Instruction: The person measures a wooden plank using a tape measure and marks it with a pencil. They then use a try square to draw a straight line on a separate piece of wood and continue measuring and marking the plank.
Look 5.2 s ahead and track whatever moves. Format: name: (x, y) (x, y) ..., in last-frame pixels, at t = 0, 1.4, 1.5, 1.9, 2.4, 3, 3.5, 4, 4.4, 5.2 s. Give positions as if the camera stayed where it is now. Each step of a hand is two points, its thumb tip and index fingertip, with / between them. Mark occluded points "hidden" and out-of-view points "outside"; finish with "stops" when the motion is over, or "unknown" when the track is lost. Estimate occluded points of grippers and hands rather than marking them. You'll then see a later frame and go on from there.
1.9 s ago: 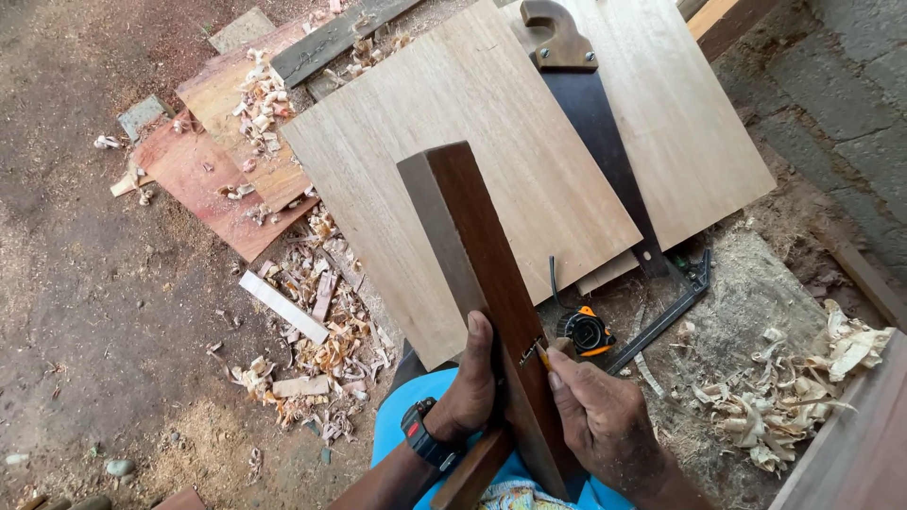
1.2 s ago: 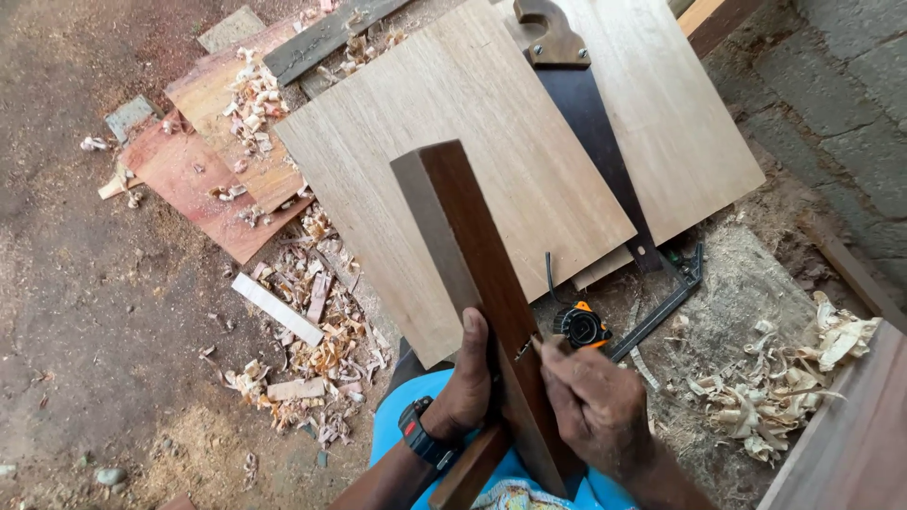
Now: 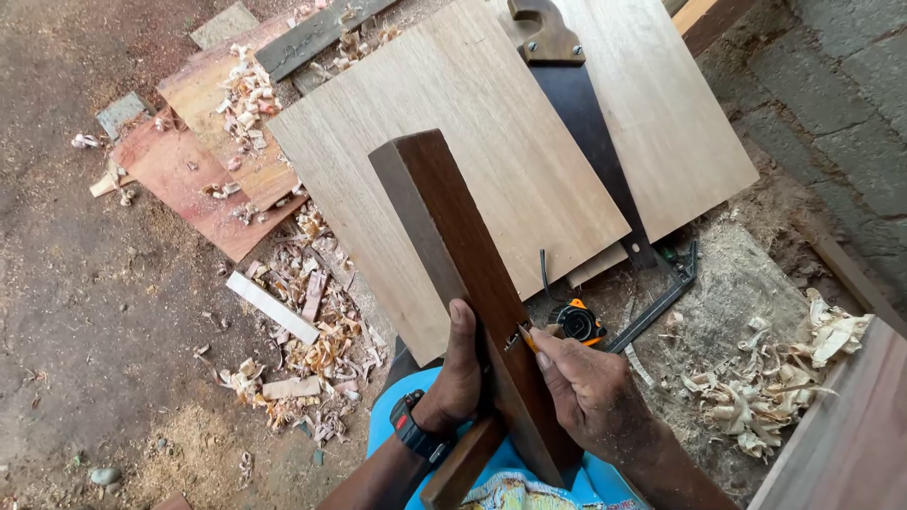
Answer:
yellow pencil: (527, 339) (538, 343) (539, 354) (537, 357) (544, 350) (541, 341) (540, 348) (538, 341) (540, 342) (545, 348)
left hand: (452, 303)/(531, 306) (460, 314)/(538, 321) (458, 314)/(536, 321) (456, 310)/(533, 317) (456, 307)/(539, 322) stops
right hand: (544, 360)/(536, 335) (549, 363)/(546, 341) (549, 370)/(545, 349) (549, 373)/(545, 351) (556, 361)/(558, 346) (554, 357)/(550, 340) (550, 370)/(548, 351) (553, 360)/(551, 343) stops

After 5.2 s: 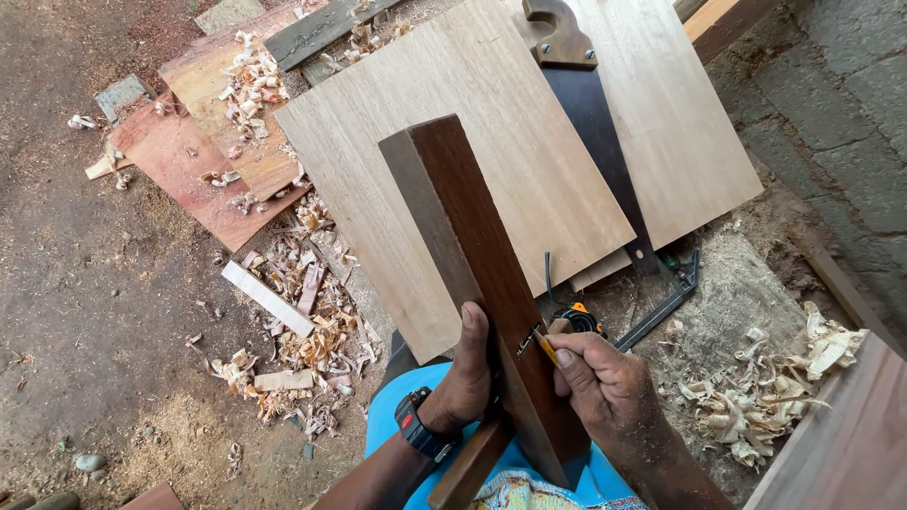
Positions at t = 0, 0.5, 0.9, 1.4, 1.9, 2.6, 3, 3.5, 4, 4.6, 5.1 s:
dark wooden hand plane: (485, 293) (511, 285) (690, 322) (698, 380) (752, 379) (752, 379) (752, 379) (752, 379) (752, 379) hidden hidden
yellow pencil: (547, 348) (568, 353) (701, 472) hidden hidden hidden hidden (533, 317) (463, 330) (443, 246) (542, 17)
orange and black tape measure with yellow blade: (578, 322) (578, 322) (578, 322) (578, 322) (578, 322) (558, 318) (551, 387) (455, 358) (382, 378) (350, 283) (371, 79)
left hand: (465, 311)/(543, 320) (467, 302)/(538, 319) (664, 317)/(637, 330) (716, 392)/(668, 393) (570, 359)/(564, 319) (538, 377)/(525, 351) (543, 422)/(554, 342) (466, 387)/(475, 336) (411, 388)/(428, 342) (385, 311)/(389, 280) (258, 183)/(269, 193)
right hand: (561, 353)/(547, 344) (578, 365)/(566, 359) (631, 468)/(666, 440) (708, 452)/(718, 454) (740, 434)/(737, 442) (533, 335)/(569, 299) (544, 383)/(542, 363) (511, 333)/(508, 333) (446, 361)/(454, 348) (422, 282)/(437, 266) (518, 31)/(523, 32)

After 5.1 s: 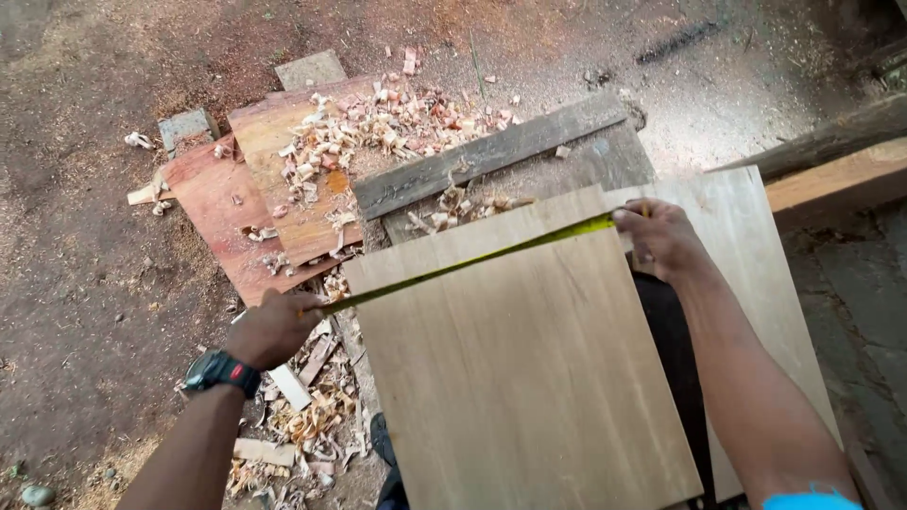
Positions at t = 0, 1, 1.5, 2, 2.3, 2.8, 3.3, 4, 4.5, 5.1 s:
yellow pencil: (645, 211) (619, 182) (630, 180) (526, 251) (408, 245) (413, 267) (412, 273) stops
orange and black tape measure with yellow blade: (468, 264) (463, 223) (460, 223) (447, 223) (445, 220) (441, 217) (444, 217) stops
left hand: (316, 313)/(323, 316) (342, 277)/(341, 278) (344, 266)/(350, 259) (348, 262)/(347, 257) (349, 266)/(353, 259) (351, 268)/(356, 260) (354, 268)/(358, 258) (356, 271)/(357, 259) (356, 270)/(361, 259) (356, 263)/(357, 258)
right hand: (617, 216)/(621, 216) (598, 186)/(601, 190) (607, 182)/(611, 192) (510, 227)/(508, 212) (415, 253)/(396, 244) (398, 269)/(402, 264) (399, 272)/(403, 270) (399, 273)/(404, 272) (399, 274)/(404, 273) (403, 269)/(407, 274)

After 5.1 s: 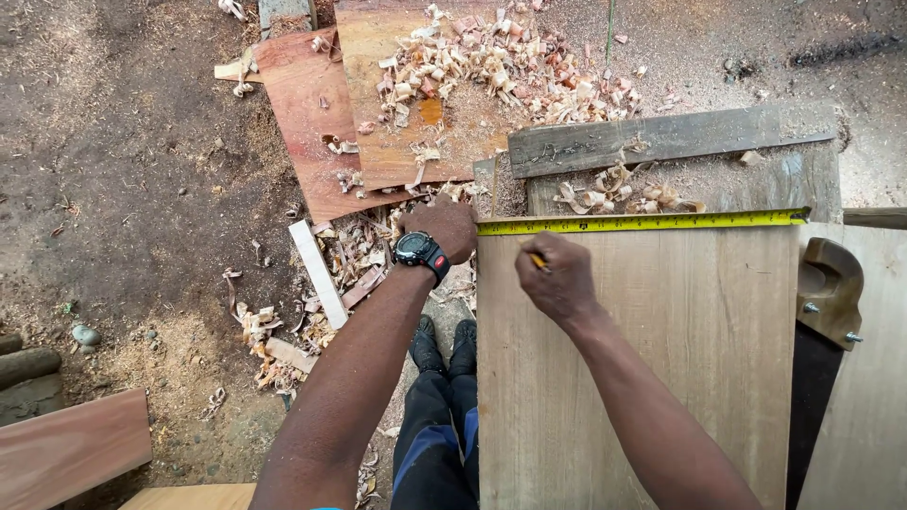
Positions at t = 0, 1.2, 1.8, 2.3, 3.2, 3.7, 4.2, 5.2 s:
yellow pencil: (537, 261) outside outside outside outside hidden hidden hidden
orange and black tape measure with yellow blade: (633, 222) outside (608, 509) (615, 509) (614, 497) (615, 509) (615, 489) (622, 495)
left hand: (468, 227)/(465, 220) outside/(469, 506) outside/(463, 507) (459, 506)/(462, 489) (460, 504)/(467, 488) outside/(477, 489) (467, 482)/(468, 471) (476, 496)/(478, 485)
right hand: (522, 251)/(523, 258) outside outside outside outside outside/(793, 509) (769, 501)/(769, 495) (774, 500)/(778, 503)

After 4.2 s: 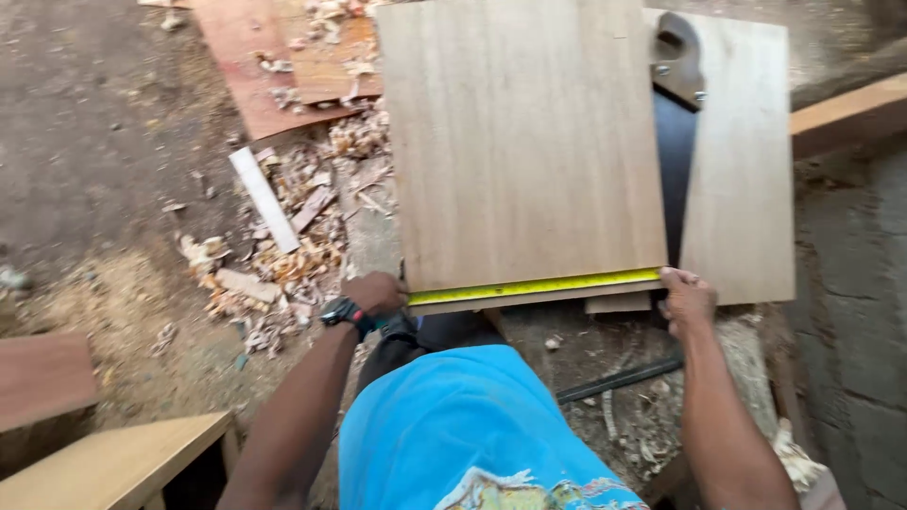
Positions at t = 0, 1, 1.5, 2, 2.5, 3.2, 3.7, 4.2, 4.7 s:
yellow pencil: hidden hidden (559, 288) (463, 312) (461, 314) (466, 318) hidden hidden hidden
orange and black tape measure with yellow blade: (533, 286) (538, 287) (534, 286) (547, 283) (549, 282) (548, 269) (543, 267) (564, 273) (560, 296)
light square wooden board: (524, 150) (524, 150) (524, 150) (524, 150) (524, 150) (524, 150) (525, 137) (533, 129) (549, 155)
left hand: (397, 301)/(399, 298) (405, 306)/(407, 303) (406, 304)/(408, 301) (406, 302)/(413, 294) (409, 303)/(414, 294) (407, 300)/(408, 297) (412, 297)/(413, 302) (439, 301)/(436, 298) (431, 301)/(432, 301)
right hand: (663, 269)/(664, 270) (667, 267)/(672, 272) (586, 257)/(555, 272) (450, 316)/(450, 307) (450, 315)/(453, 311) (456, 317)/(460, 312) (683, 231)/(692, 235) (692, 225)/(695, 234) (685, 272)/(687, 277)

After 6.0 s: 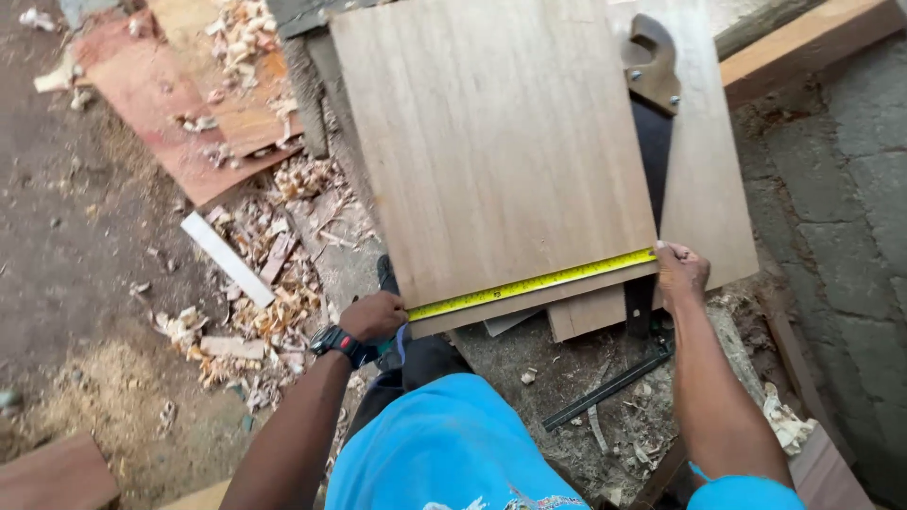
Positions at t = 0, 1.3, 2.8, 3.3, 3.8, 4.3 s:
light square wooden board: (496, 153) (511, 168) stops
right hand: (657, 244)/(657, 243) (677, 246)/(677, 250) (443, 329)/(452, 328) stops

